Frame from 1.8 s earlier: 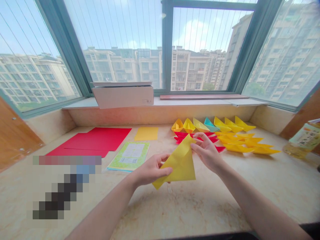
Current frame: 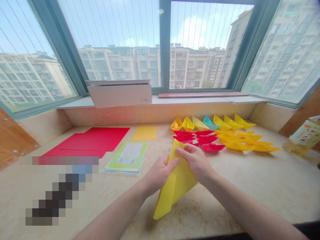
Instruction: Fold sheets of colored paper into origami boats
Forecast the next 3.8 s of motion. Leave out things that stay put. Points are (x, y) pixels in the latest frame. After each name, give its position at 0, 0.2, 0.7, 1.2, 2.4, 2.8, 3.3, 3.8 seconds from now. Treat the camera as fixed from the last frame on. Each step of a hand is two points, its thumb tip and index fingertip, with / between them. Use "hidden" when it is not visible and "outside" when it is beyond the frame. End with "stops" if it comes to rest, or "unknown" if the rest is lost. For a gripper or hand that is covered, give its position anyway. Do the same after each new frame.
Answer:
folded yellow paper: (177, 179) (178, 180) (178, 181) (177, 185) (195, 152) (192, 150) (189, 150) (194, 153)
left hand: (182, 161)/(184, 163) (185, 164)/(185, 159) (183, 164)/(185, 161) (184, 170)/(187, 166) (172, 169)/(180, 157) (171, 164)/(177, 155) (168, 162)/(175, 153) (178, 183)/(186, 160)
right hand: (177, 149)/(176, 151) (178, 149)/(175, 147) (182, 146)/(179, 157) (178, 153)/(175, 158) (198, 138)/(195, 137) (198, 137)/(198, 133) (198, 138)/(200, 135) (196, 139)/(196, 137)

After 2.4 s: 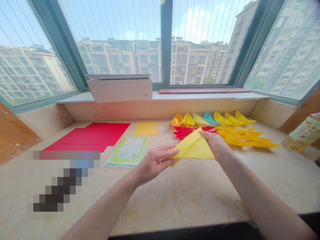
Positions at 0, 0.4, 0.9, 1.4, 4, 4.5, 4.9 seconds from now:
folded yellow paper: (195, 147) (192, 145) (189, 145) (194, 147) (173, 134) (174, 135) (177, 133)
left hand: (172, 163)/(180, 152) (171, 158)/(177, 149) (168, 156)/(175, 148) (177, 176)/(186, 154) (161, 140)/(160, 147) stops

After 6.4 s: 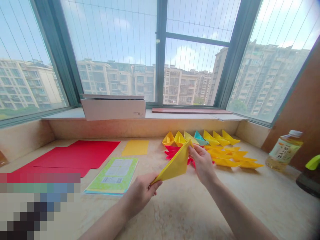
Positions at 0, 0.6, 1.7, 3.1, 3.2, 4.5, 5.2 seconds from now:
folded yellow paper: (176, 165) (174, 165) (154, 166) (154, 175) (154, 176) (161, 189) (160, 190)
left hand: (161, 182)/(162, 187) (158, 174)/(159, 183) (135, 157)/(136, 157) (155, 174)/(159, 160) (154, 172)/(158, 160) (153, 171)/(152, 185) (150, 167)/(150, 177)
right hand: (189, 146)/(185, 144) (187, 148)/(184, 146) (171, 168)/(169, 167) (160, 183)/(153, 171) (159, 185)/(151, 173) (169, 170)/(171, 187) (169, 172)/(177, 188)

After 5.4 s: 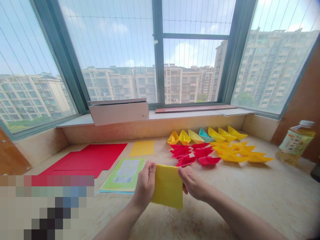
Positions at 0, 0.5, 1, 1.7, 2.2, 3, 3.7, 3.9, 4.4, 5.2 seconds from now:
folded yellow paper: (167, 186) (166, 179) (177, 174) (175, 163) (177, 167) (177, 168) (176, 168) (175, 164) (166, 157) (169, 166)
left hand: (155, 164)/(155, 175) (153, 161)/(155, 171) (164, 167)/(162, 178) (170, 174)/(170, 184) (172, 177)/(171, 189) (174, 178)/(173, 192) (174, 177)/(172, 197) (170, 171)/(170, 183) (164, 169)/(166, 166) (164, 172)/(164, 162)
right hand: (177, 168)/(181, 189) (173, 169)/(174, 185) (182, 155)/(180, 164) (186, 152)/(179, 162) (184, 152)/(177, 159) (181, 157)/(177, 162) (176, 163)/(175, 163) (178, 161)/(180, 149) (177, 171)/(172, 169) (180, 166)/(177, 162)

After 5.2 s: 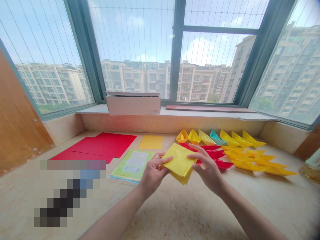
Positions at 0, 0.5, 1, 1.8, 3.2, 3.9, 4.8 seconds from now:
folded yellow paper: (179, 162) (182, 167) (179, 171) (183, 172) (179, 165) (179, 165) (180, 168)
left hand: (175, 167)/(175, 158) (176, 167)/(179, 169) (172, 162)/(175, 171) (179, 184)/(187, 175) (170, 162)/(176, 163) (171, 161)/(164, 144) (175, 163)/(176, 160)
right hand: (191, 164)/(187, 160) (191, 159)/(192, 169) (188, 163)/(181, 158) (190, 176)/(182, 172) (193, 159)/(190, 160) (193, 157)/(187, 153) (189, 162)/(183, 157)

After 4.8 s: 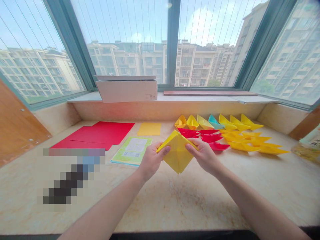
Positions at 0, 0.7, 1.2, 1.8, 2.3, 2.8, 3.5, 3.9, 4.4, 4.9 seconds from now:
folded yellow paper: (177, 151) (180, 158) (179, 159) (178, 149) (175, 145) (177, 145) (175, 142) (175, 142) (176, 140) (183, 151)
left hand: (172, 147)/(173, 144) (177, 155)/(178, 156) (176, 152)/(176, 155) (173, 152)/(175, 146) (165, 143)/(163, 132) (170, 146)/(176, 144) (177, 153)/(180, 158) (180, 156)/(179, 163) (179, 155)/(177, 165) (181, 166)/(175, 173)
right hand: (185, 145)/(179, 141) (182, 153)/(177, 148) (186, 148)/(176, 148) (185, 149)/(181, 141) (190, 148)/(181, 137) (190, 141)/(190, 125) (184, 149)/(177, 141) (183, 148)/(178, 142) (187, 143)/(179, 144) (189, 142)/(182, 141)

